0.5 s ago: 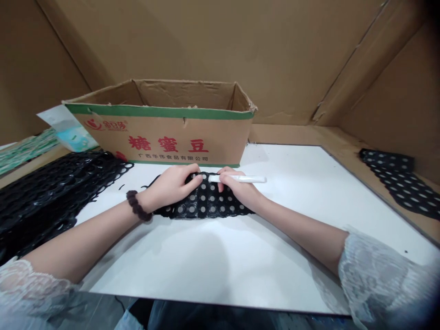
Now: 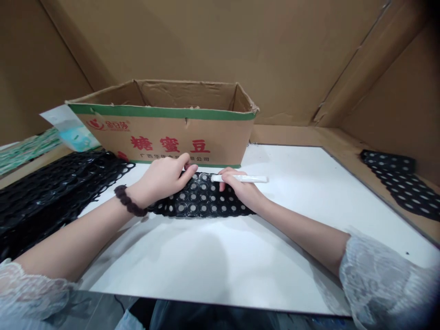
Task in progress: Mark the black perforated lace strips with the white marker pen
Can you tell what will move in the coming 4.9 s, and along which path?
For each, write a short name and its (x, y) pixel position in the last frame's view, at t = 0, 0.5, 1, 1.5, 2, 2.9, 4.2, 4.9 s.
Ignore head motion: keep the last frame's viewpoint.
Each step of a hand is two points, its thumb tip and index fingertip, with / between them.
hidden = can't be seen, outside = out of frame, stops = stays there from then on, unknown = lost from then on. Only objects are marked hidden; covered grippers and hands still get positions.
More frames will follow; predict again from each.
white marker pen: (239, 179) (237, 180) (235, 182) (235, 182) (237, 180) (232, 185) (235, 187) (236, 185)
left hand: (197, 169)/(189, 169) (203, 175)/(201, 179) (204, 179)/(199, 188) (204, 177)/(197, 187) (205, 178)/(197, 187) (207, 183)/(199, 191) (204, 193)/(198, 193) (202, 193)/(198, 193)
right hand: (224, 175)/(223, 191) (223, 178)/(222, 192) (220, 180)/(221, 194) (220, 179)/(221, 193) (221, 177)/(223, 192) (215, 180)/(219, 191) (217, 187)/(220, 200) (220, 187)/(222, 202)

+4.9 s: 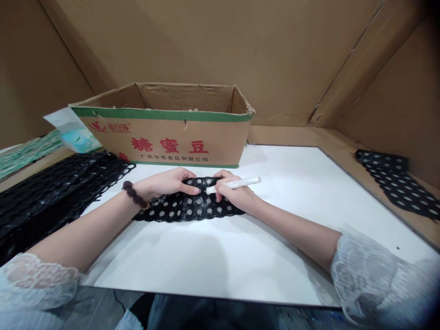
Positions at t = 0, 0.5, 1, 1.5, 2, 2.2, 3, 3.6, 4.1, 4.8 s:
white marker pen: (234, 184) (233, 186) (231, 185) (231, 184) (229, 187) (228, 189) (230, 193) (226, 198) (232, 186) (231, 188)
left hand: (201, 192)/(197, 193) (202, 191)/(197, 193) (202, 190)/(198, 191) (202, 190)/(197, 190) (202, 189)/(198, 190) (204, 188)/(199, 188) (199, 199)/(192, 197) (200, 202)/(190, 201) (199, 197)/(189, 196) (201, 197)/(190, 196)
right hand: (218, 187)/(220, 200) (216, 188)/(217, 201) (215, 186)/(215, 201) (215, 186)/(217, 200) (212, 188)/(214, 202) (212, 187)/(214, 198) (214, 194)/(218, 206) (210, 195)/(211, 198) (215, 189)/(216, 199) (214, 189)/(215, 201)

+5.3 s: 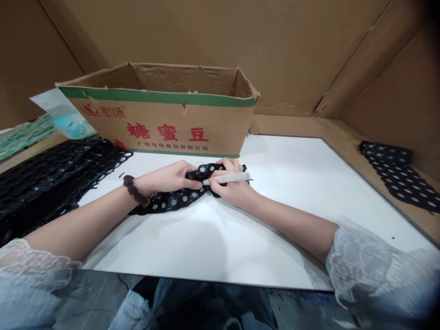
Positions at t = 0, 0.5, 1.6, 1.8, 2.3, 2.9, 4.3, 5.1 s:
black perforated lace strip: (190, 192) (190, 190) (189, 188) (191, 188) (188, 189) (189, 190) (187, 174) (188, 177)
white marker pen: (227, 179) (231, 180) (231, 176) (230, 181) (234, 175) (229, 177) (243, 163) (231, 169)
left hand: (205, 187)/(194, 187) (203, 185)/(191, 185) (205, 180)/(196, 182) (206, 177)/(196, 180) (203, 181)/(191, 182) (207, 181)/(198, 182) (200, 185)/(196, 189) (201, 188)/(196, 191)
right hand: (211, 179)/(212, 187) (213, 179)/(216, 189) (214, 175)/(213, 185) (213, 174)/(214, 182) (216, 173)/(213, 185) (213, 172)/(212, 179) (224, 161)/(223, 164) (219, 170)/(223, 170)

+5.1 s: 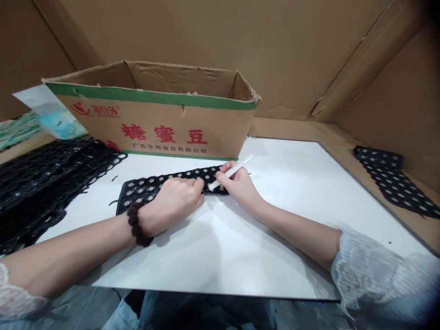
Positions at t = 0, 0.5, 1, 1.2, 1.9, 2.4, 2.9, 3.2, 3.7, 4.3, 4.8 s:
black perforated lace strip: (186, 180) (185, 179) (186, 177) (187, 176) (194, 190) (193, 191) (192, 191) stops
white marker pen: (230, 171) (226, 173) (228, 171) (243, 161) (237, 177) (244, 177) (239, 182) (240, 181) (237, 181) (238, 179) (233, 181)
left hand: (200, 191)/(194, 194) (201, 191)/(194, 195) (201, 188)/(196, 191) (207, 192)/(194, 193) (198, 178)/(202, 169) (198, 173)/(199, 176) (193, 175)/(195, 175) (201, 173)/(196, 176) (192, 177)/(197, 175) (201, 172)/(200, 180) (204, 173)/(197, 181)
right hand: (219, 173)/(222, 173) (216, 177)/(220, 176) (215, 177)/(219, 177) (228, 161)/(231, 163) (220, 170)/(224, 174) (225, 166)/(224, 180) (221, 171)/(219, 181) (223, 171)/(219, 181) (220, 173)/(219, 183) (222, 170)/(220, 183) (215, 175)/(216, 181)

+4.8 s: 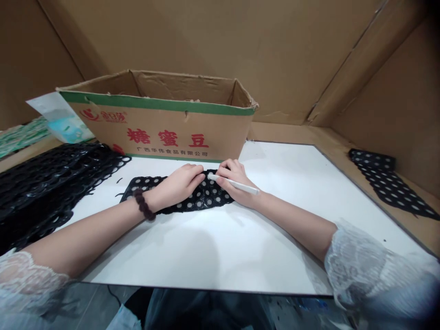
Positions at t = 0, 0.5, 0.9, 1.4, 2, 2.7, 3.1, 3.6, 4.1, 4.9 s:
white marker pen: (234, 183) (233, 179) (235, 176) (235, 175) (234, 174) (236, 174) (232, 178) stops
right hand: (217, 178)/(218, 184) (216, 170)/(215, 179) (218, 169)/(219, 183) (218, 168)/(216, 181) (218, 167)/(217, 183) (222, 163)/(215, 175) (215, 171)/(215, 179) (217, 170)/(215, 178) stops

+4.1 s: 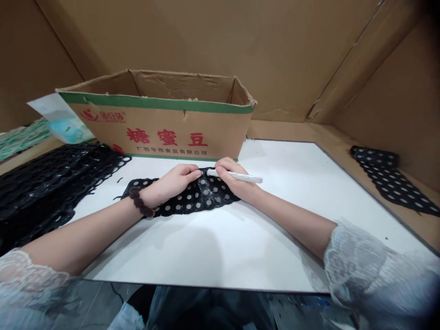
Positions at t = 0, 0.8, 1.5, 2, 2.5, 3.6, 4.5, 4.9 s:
black perforated lace strip: (194, 195) (192, 195) (190, 197) (188, 198) (182, 197) (181, 200) (185, 188) (184, 194)
white marker pen: (235, 176) (234, 176) (235, 178) (225, 185) (227, 179) (232, 181) (286, 164) (253, 186)
left hand: (202, 170)/(196, 181) (202, 173)/(196, 181) (203, 183)/(196, 185) (202, 184)/(193, 187) (198, 187)/(195, 184) (198, 190)/(196, 178) (208, 168)/(211, 155) (204, 174)/(211, 162)
right hand: (217, 166)/(215, 175) (218, 169)/(216, 181) (217, 172)/(218, 184) (208, 177)/(209, 182) (212, 172)/(212, 182) (212, 177)/(214, 193) (267, 147)/(256, 165) (249, 168)/(227, 187)

